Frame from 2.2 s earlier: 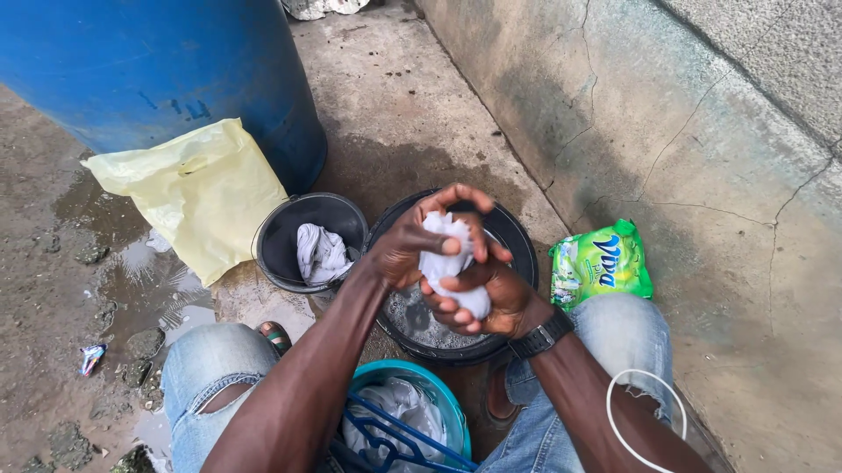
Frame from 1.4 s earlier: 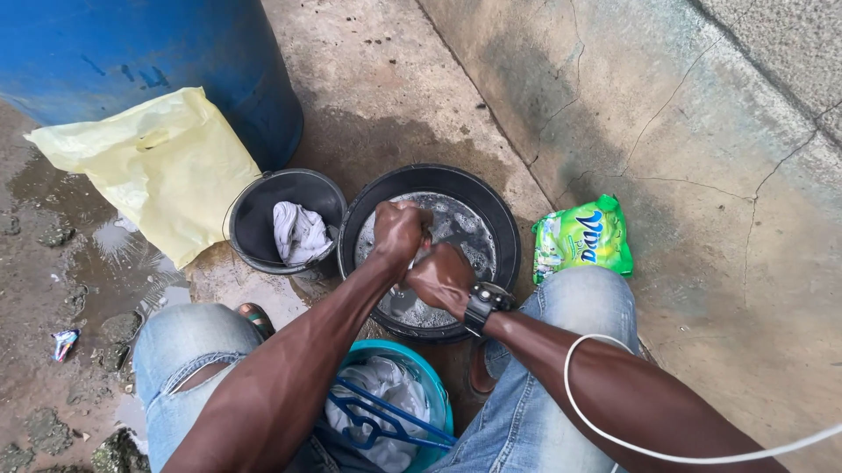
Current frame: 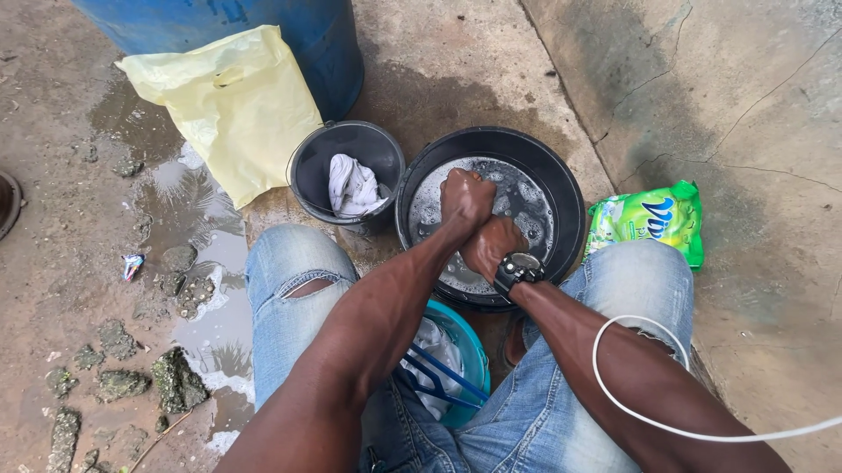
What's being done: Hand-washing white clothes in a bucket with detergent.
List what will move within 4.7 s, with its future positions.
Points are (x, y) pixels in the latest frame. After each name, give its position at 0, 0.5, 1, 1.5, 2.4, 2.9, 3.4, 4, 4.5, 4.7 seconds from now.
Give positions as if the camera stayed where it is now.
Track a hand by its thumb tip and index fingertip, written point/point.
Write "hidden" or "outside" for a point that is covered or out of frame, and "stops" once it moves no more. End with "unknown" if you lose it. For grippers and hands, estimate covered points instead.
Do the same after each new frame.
small white cloth: hidden (466, 235) (333, 158) (340, 182) stops
left hand: (486, 188)/(481, 198) (472, 190)/(469, 200) (321, 155)/(335, 160) (415, 194)/(399, 188) (412, 188)/(402, 186) (423, 180)/(413, 177) (417, 187)/(410, 201) (393, 193)/(402, 202) stops
right hand: (463, 239)/(479, 243) (460, 248)/(468, 251) (500, 155)/(488, 151) (501, 219)/(494, 221) (491, 170)/(481, 168) (285, 106)/(280, 115) (445, 132)/(434, 137) (490, 218)/(485, 221) (444, 199)/(436, 202) (442, 162)/(433, 161)

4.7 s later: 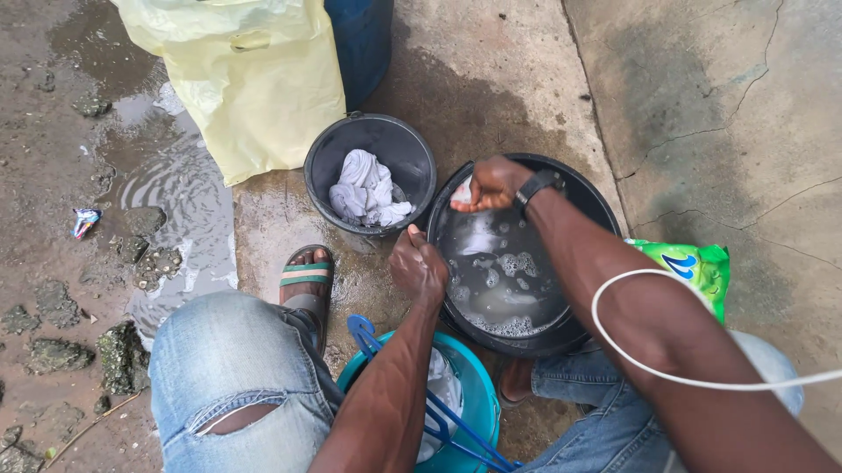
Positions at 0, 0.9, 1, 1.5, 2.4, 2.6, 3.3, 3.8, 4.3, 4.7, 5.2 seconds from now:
left hand: (412, 226)/(422, 237) (412, 223)/(416, 241) (412, 223)/(415, 241) (413, 222)/(417, 241) (412, 224)/(418, 244) (411, 224)/(417, 242) (411, 239)/(415, 250) (407, 249)/(418, 254) (419, 235)/(432, 253) stops
right hand: (464, 195)/(454, 191) (564, 196)/(557, 207) (563, 198)/(557, 208) (505, 195)/(508, 202) (546, 245)/(549, 262) (544, 256)/(544, 275) (495, 276)/(488, 280) (88, 146)/(88, 130) (549, 207)/(540, 210) (532, 198)/(528, 191) (472, 220)/(471, 220)

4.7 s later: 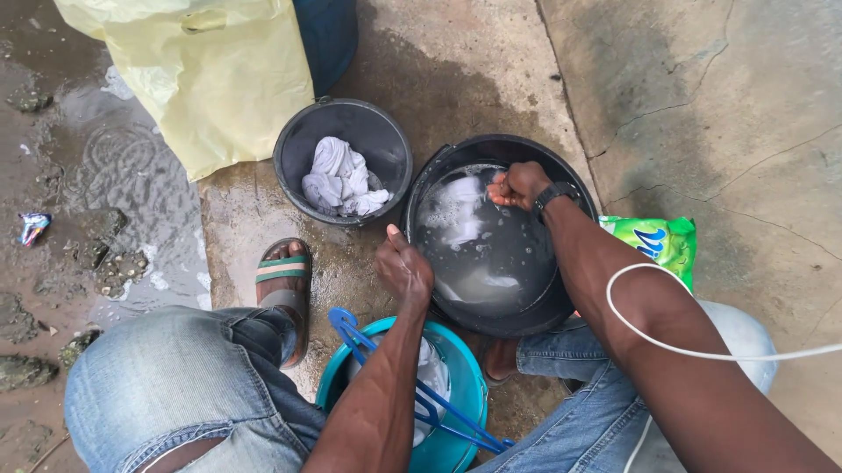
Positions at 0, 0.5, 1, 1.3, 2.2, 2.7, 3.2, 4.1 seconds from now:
left hand: (391, 225)/(408, 251) (396, 228)/(411, 247) (378, 243)/(394, 259) (387, 241)/(400, 259) (385, 235)/(402, 262) (387, 233)/(403, 255) (389, 223)/(401, 242) (410, 229)/(414, 247)
right hand: (502, 188)/(497, 182) (444, 212)/(442, 212) (196, 147)/(163, 153) (484, 217)/(486, 220) (468, 303)/(470, 312) (427, 255)/(419, 254) (465, 160)/(452, 155) (463, 260)/(457, 240)

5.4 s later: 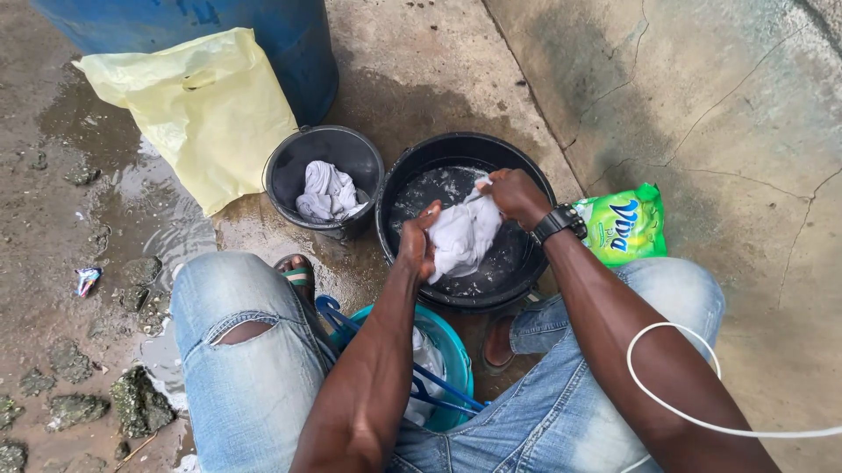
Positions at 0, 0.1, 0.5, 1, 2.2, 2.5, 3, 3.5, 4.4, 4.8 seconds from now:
white garment: (463, 234) (460, 238) (448, 226) (447, 219) (425, 211) (434, 221) (462, 210) (467, 216) (458, 222) (472, 249)
left hand: (435, 210)/(444, 202) (438, 216)/(438, 203) (426, 221)/(420, 193) (431, 211)/(443, 207) (414, 173)/(421, 176) (414, 170)/(424, 177) (415, 211)/(418, 180) (403, 200)/(411, 187) (435, 261)/(430, 251) (456, 238)/(449, 230)
right hand: (480, 184)/(486, 180) (474, 205)/(481, 197) (463, 227)/(467, 217) (436, 236)/(456, 203) (442, 242)/(440, 206) (442, 223)/(442, 206) (498, 188)/(491, 188) (525, 194)/(524, 165) (443, 247)/(452, 245) (476, 232)/(491, 233)

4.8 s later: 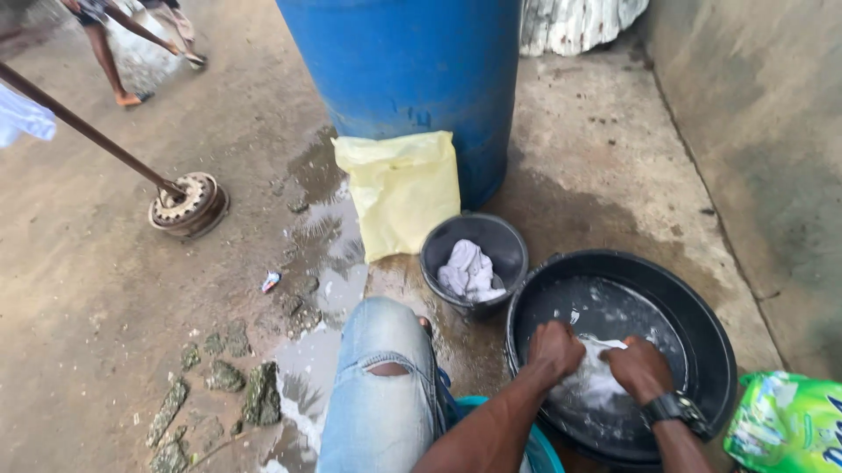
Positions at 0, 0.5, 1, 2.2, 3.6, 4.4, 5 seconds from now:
white garment: (596, 371) (612, 326) (587, 328) (583, 305) (600, 297) (581, 331) (563, 349)
left hand: (577, 350)/(569, 338) (573, 321)/(561, 312) (611, 310)/(609, 302) (635, 312)/(613, 282) (576, 279)/(576, 291) (545, 303)/(563, 318) (589, 333)/(578, 315)
right hand: (600, 349)/(617, 353) (662, 285)/(652, 270) (610, 311)/(614, 278) (561, 318)/(571, 294) (578, 311)/(588, 311) (567, 307)/(588, 335) (545, 361)/(538, 363)

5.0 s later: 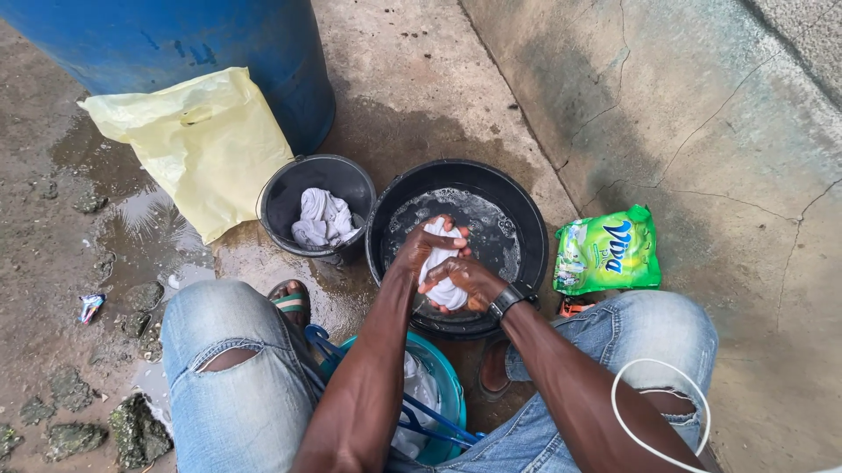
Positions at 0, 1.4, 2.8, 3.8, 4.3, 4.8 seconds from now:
white garment: (442, 265) (480, 229) hidden hidden hidden hidden
left hand: (460, 244)/(449, 230) (505, 181)/(488, 189) (471, 217)/(455, 223) (466, 218)/(457, 229) (463, 215)/(451, 223) (461, 216)/(451, 224)
right hand: (428, 281)/(424, 285) (461, 230)/(448, 236) (432, 264)/(443, 262) stops

